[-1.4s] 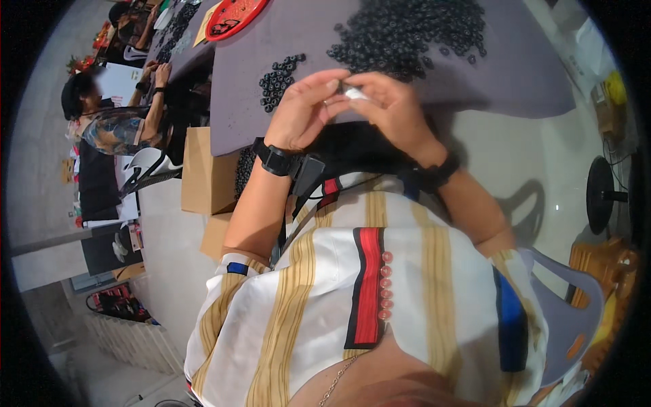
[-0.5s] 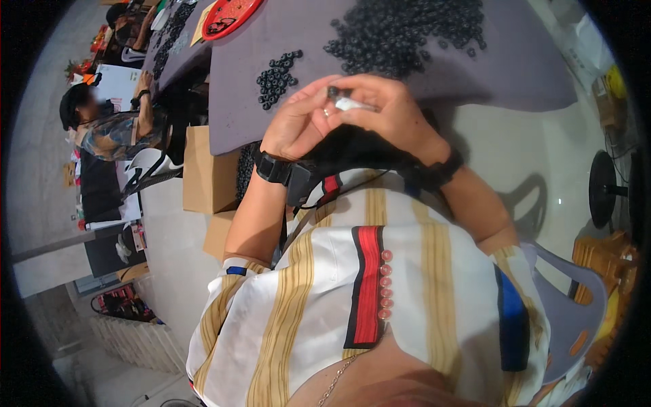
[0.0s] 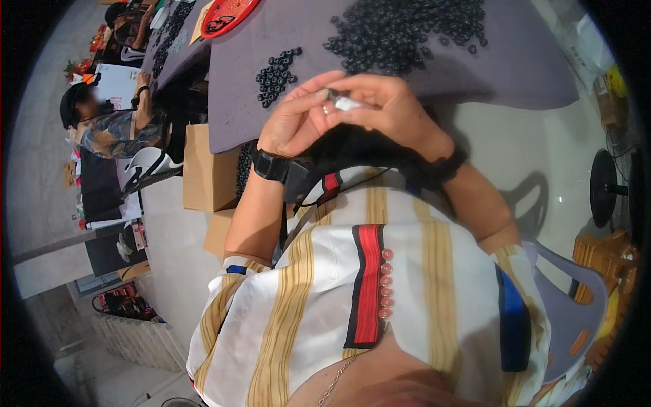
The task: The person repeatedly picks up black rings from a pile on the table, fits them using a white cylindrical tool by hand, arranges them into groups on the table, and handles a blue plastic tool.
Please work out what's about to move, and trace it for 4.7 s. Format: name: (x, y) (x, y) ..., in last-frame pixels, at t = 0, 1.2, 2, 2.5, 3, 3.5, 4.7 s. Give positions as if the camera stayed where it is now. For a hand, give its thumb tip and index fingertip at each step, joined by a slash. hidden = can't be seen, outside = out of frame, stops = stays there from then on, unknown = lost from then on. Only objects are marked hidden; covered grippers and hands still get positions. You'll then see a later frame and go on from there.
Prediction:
white and blue craft knife: (351, 104) (348, 104) (357, 89) (400, 76) (395, 87) (368, 81) (357, 96)
small black ring: hidden hidden hidden hidden hidden (346, 70) (341, 89)
left hand: (325, 89)/(342, 74) (325, 91)/(338, 79) (316, 83)/(322, 76) (319, 61)/(317, 53) (354, 67)/(353, 59) (335, 68)/(345, 65) (332, 86)/(347, 70)
right hand: (347, 114)/(333, 92) (346, 112)/(335, 94) (354, 98)/(347, 83) (386, 64)/(381, 52) (380, 72)/(376, 60) (365, 87)/(359, 71) (355, 105)/(343, 85)

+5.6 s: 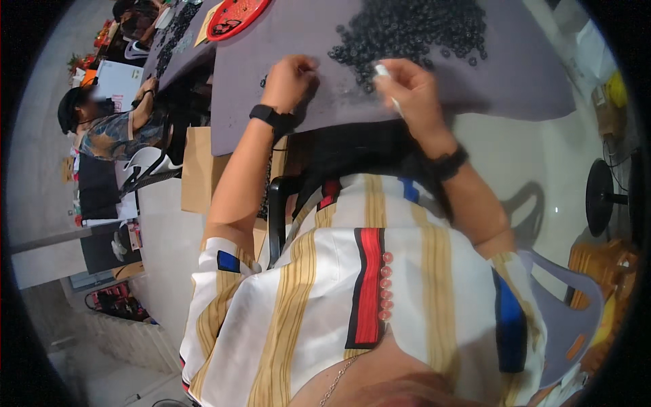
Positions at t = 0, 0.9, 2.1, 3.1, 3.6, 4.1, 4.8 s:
white and blue craft knife: (390, 89) (387, 86) (355, 111) (353, 111) (352, 113) (365, 107) (421, 89)
small black ring: hidden (354, 74) (336, 97) (339, 96) (338, 101) (347, 93) hidden
left hand: (312, 72)/(313, 64) (350, 82)/(350, 74) (326, 93)/(338, 90) (330, 91)/(344, 86) (328, 95)/(342, 89) (332, 88)/(341, 86) (368, 94)/(371, 84)
right hand: (377, 80)/(375, 70) (377, 83)/(372, 70) (352, 118)/(344, 95) (351, 120)/(342, 100) (350, 124)/(342, 104) (357, 108)/(352, 95) (410, 66)/(407, 51)

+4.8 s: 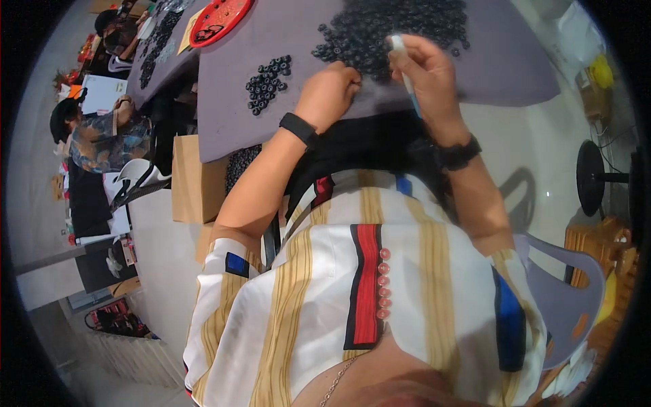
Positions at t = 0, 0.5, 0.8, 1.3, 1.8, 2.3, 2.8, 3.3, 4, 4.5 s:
white and blue craft knife: (407, 77) (423, 149) (463, 204) (491, 269) (499, 277) (514, 303) (479, 329) (473, 376) (469, 359) (511, 241)
small black ring: hidden (347, 89) (343, 104) (329, 124) hidden hidden hidden hidden hidden hidden
left hand: (355, 87)/(357, 78) (344, 98)/(347, 85) (341, 112)/(345, 103) (335, 132)/(340, 121) unknown
right hand: (395, 55)/(391, 41) (398, 163)/(388, 130) (560, 277)/(558, 281) (499, 377)/(502, 376) (499, 360)/(498, 356) (461, 389)/(463, 380) (504, 378)/(514, 358) outside/(510, 403) unknown

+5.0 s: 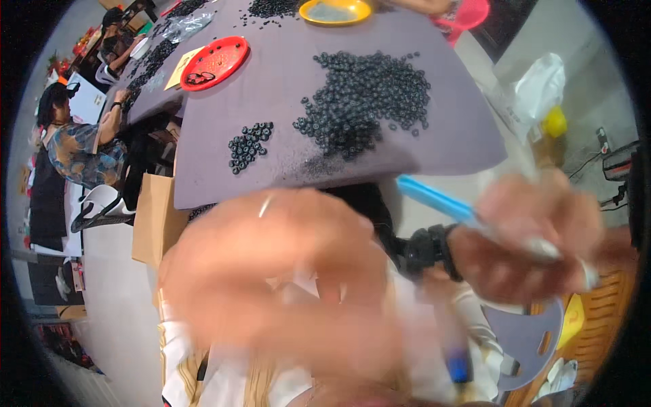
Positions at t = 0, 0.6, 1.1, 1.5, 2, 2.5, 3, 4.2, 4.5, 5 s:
white and blue craft knife: (473, 219) (320, 152) (311, 167) (309, 175) (306, 174) (302, 172) (306, 181) (310, 187) (313, 184) (332, 163)
small black ring: hidden (278, 140) (292, 152) (286, 161) (287, 166) (286, 160) (291, 167) (299, 180) (303, 178) hidden
left hand: (322, 266)/(350, 241) (269, 140)/(281, 128) (282, 147)/(290, 146) (277, 156)/(289, 155) (278, 160)/(289, 155) (278, 154)/(289, 148) (282, 163)/(292, 153) (293, 177)/(301, 168) (297, 175)/(305, 166) (258, 133)/(258, 125)
right hand: (594, 266)/(601, 239) (315, 161)/(308, 137) (301, 175)/(297, 149) (299, 182)/(290, 159) (300, 183)/(289, 160) (299, 180)/(288, 157) (302, 189)/(295, 164) (309, 195)/(299, 180) (310, 191)/(302, 178) (327, 169)/(324, 155)

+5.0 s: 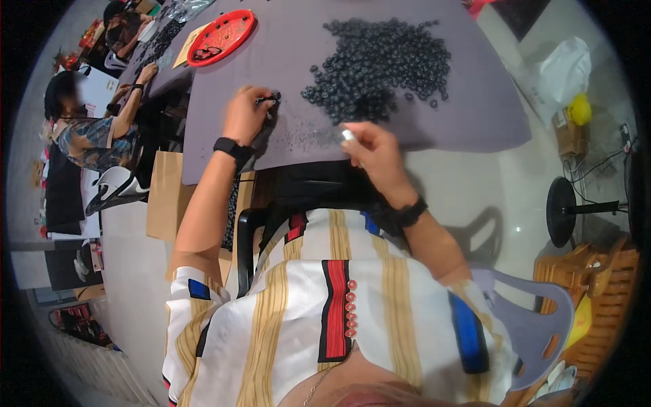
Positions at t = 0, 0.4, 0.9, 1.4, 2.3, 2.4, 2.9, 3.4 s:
white and blue craft knife: (350, 137) (347, 139) (347, 140) (334, 155) (330, 159) (331, 159) (330, 161) (337, 149)
small black ring: hidden hidden (302, 87) (319, 138) (318, 148) (319, 148) (319, 148) (297, 126)
left hand: (268, 103)/(268, 95) (296, 90)/(299, 85) (297, 91)/(302, 88) (311, 133)/(325, 123) (309, 144)/(323, 134) (310, 144)/(324, 134) (311, 145)/(325, 134) (286, 126)/(291, 120)
right hand: (345, 144)/(341, 129) (342, 147)/(339, 131) (342, 148)/(338, 131) (330, 163)/(324, 132) (329, 168)/(320, 145) (330, 167)/(320, 145) (326, 168)/(319, 149) (334, 159)/(328, 143)

